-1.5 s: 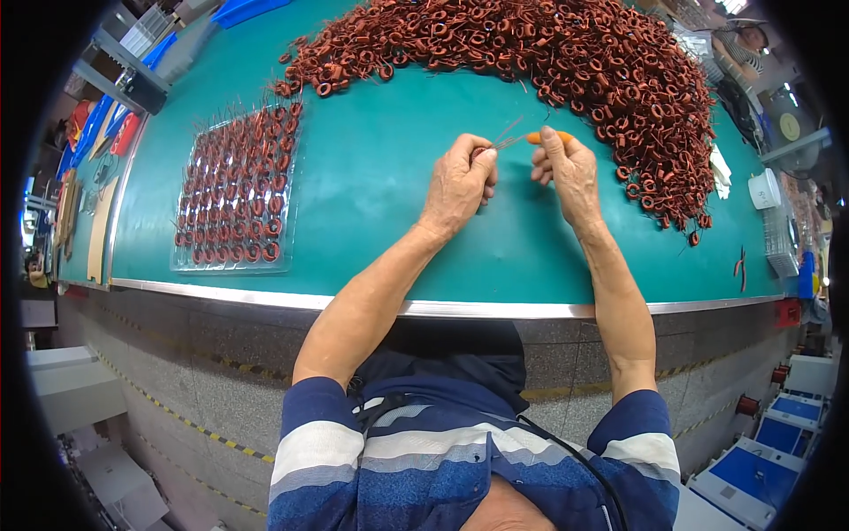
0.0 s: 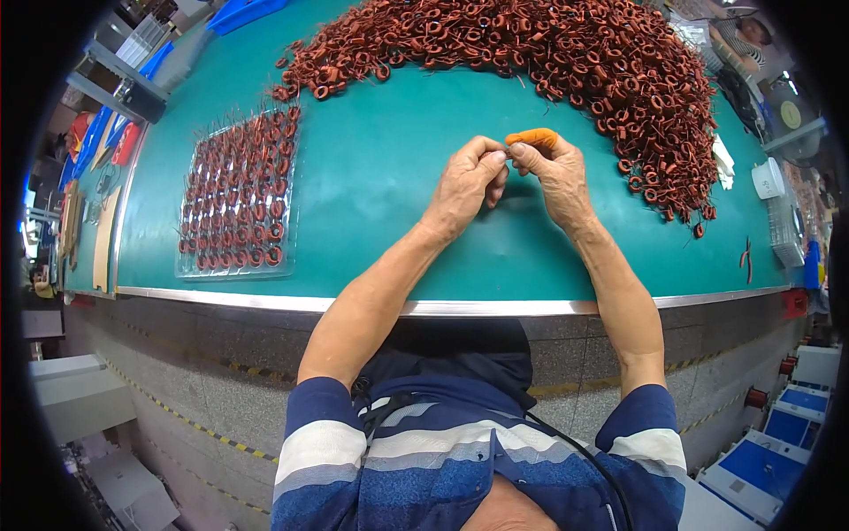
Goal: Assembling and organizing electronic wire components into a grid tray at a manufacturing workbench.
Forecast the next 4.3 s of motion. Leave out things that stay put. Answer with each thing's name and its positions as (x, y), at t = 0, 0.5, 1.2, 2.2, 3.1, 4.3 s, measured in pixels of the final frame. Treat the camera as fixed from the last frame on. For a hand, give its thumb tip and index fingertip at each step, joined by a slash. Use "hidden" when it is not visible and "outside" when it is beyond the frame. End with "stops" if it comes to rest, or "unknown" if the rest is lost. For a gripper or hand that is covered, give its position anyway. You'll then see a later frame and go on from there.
copper wire toroid coil: (496, 158) (360, 203) (193, 257) hidden hidden hidden
copper wire toroid coil: hidden hidden hidden hidden (508, 147) (457, 136)
left hand: (501, 152)/(507, 156) (359, 196)/(361, 192) (195, 255)/(191, 252) (211, 318)/(207, 309) (507, 150)/(511, 149) (468, 124)/(468, 130)
right hand: (516, 144)/(508, 136) (558, 127)/(542, 127) (557, 131)/(546, 130) (455, 39)/(443, 32) (513, 128)/(513, 119) (497, 117)/(487, 121)

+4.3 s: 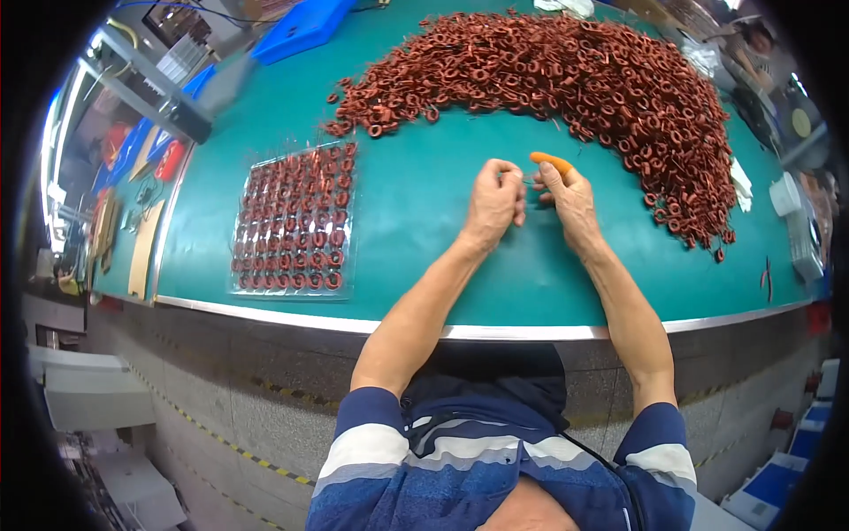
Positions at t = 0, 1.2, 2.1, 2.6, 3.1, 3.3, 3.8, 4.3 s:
copper wire toroid coil: (511, 179) (533, 189) (527, 192) (523, 199) (501, 179) (514, 187) (517, 213) (529, 189)
left hand: (521, 169)/(520, 175) (541, 186)/(545, 187) (541, 190)/(543, 190) (529, 198)/(534, 194) (506, 179)/(511, 175) (518, 186)/(517, 175) (525, 228)/(521, 212) (531, 182)/(537, 177)
right hand: (546, 163)/(536, 166) (562, 169)/(554, 176) (551, 180)/(545, 175) (546, 172)/(538, 176) (548, 163)/(540, 175) (532, 177)/(525, 186) (532, 207)/(531, 211) (550, 176)/(545, 179)

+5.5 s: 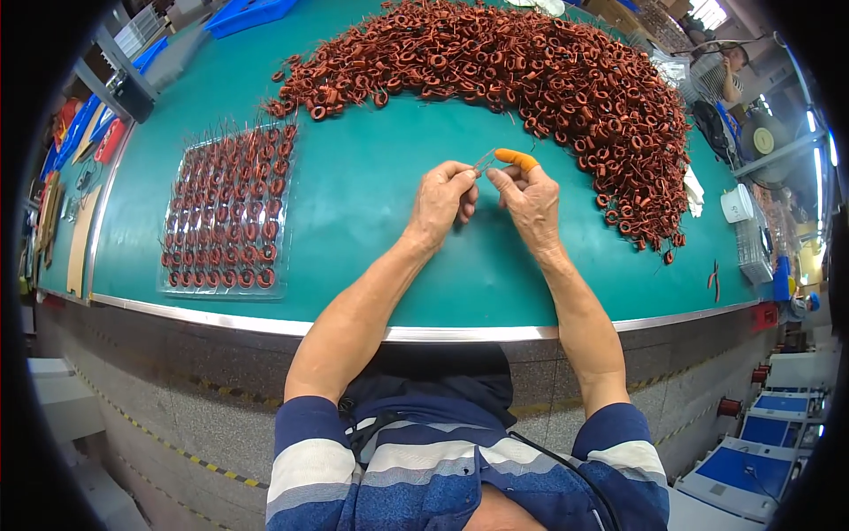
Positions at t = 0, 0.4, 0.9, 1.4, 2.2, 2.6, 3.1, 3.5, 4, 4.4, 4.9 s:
copper wire toroid coil: (468, 178) (471, 180) (479, 181) (462, 179) (164, 270) (168, 275) hidden hidden hidden hidden hidden
clear grid tray filled with coils: (229, 210) (229, 210) (229, 210) (229, 210) (229, 210) (229, 210) (225, 219) (192, 206) (187, 190) (204, 119) (208, 93)
left hand: (471, 170)/(478, 177) (474, 172)/(480, 178) (489, 183)/(484, 166) (472, 188)/(470, 172) (164, 269)/(162, 266) (185, 290)/(158, 263) (182, 297)/(158, 277) (155, 270)/(142, 273) (162, 223)/(155, 248) (189, 138)/(183, 163) (199, 121)/(182, 140)
right hand: (492, 170)/(500, 158) (484, 174)/(494, 167) (517, 154)/(500, 149) (537, 146)/(502, 146) (508, 159)/(492, 162) (387, 231)/(389, 174) (287, 283)/(287, 198) (238, 262)/(231, 188) (366, 195)/(357, 158) (418, 212)/(406, 184) (391, 207)/(384, 181)

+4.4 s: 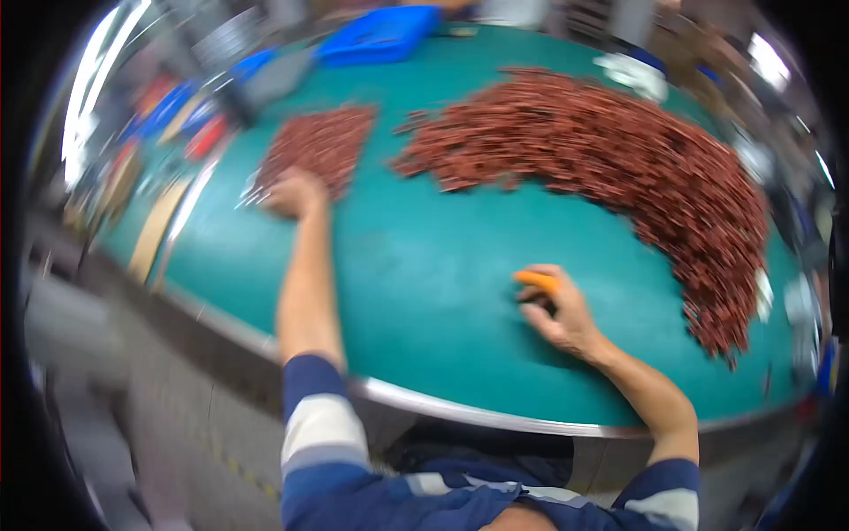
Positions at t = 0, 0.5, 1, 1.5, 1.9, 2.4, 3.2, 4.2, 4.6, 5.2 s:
clear grid tray filled with coils: (313, 153) (317, 125) stops
stack of empty clear plastic trays: hidden hidden hidden hidden hidden hidden hidden (757, 383) (661, 366) (697, 439)
left hand: (296, 169)/(286, 191) (307, 153)/(286, 166) (419, 278)/(419, 249) (621, 432)/(649, 400) (619, 437)/(638, 408) (614, 436)/(638, 407) (619, 426)/(647, 403) (694, 484)/(718, 447) (668, 440)/(668, 403) (671, 469)/(679, 459)
right hand: (536, 308)/(529, 279) (513, 300)/(512, 275) (622, 455)/(624, 445) (637, 437)/(640, 435) (649, 399)/(653, 396) (657, 405)/(662, 403) (672, 435)/(680, 436) (702, 486)/(699, 481) (624, 438)/(602, 418) (651, 472)/(717, 420)

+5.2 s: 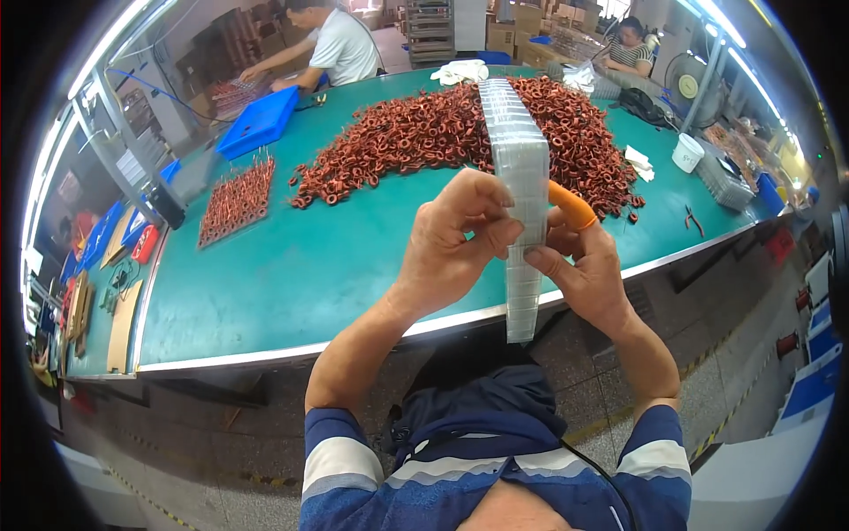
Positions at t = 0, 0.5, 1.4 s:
stack of empty clear plastic trays: (520, 199) (529, 196) (539, 196)
left hand: (515, 226)/(502, 208) (504, 245)/(496, 228) (532, 240)/(535, 230)
right hand: (526, 258)/(542, 189) (547, 262)/(564, 202) (530, 262)/(548, 219)

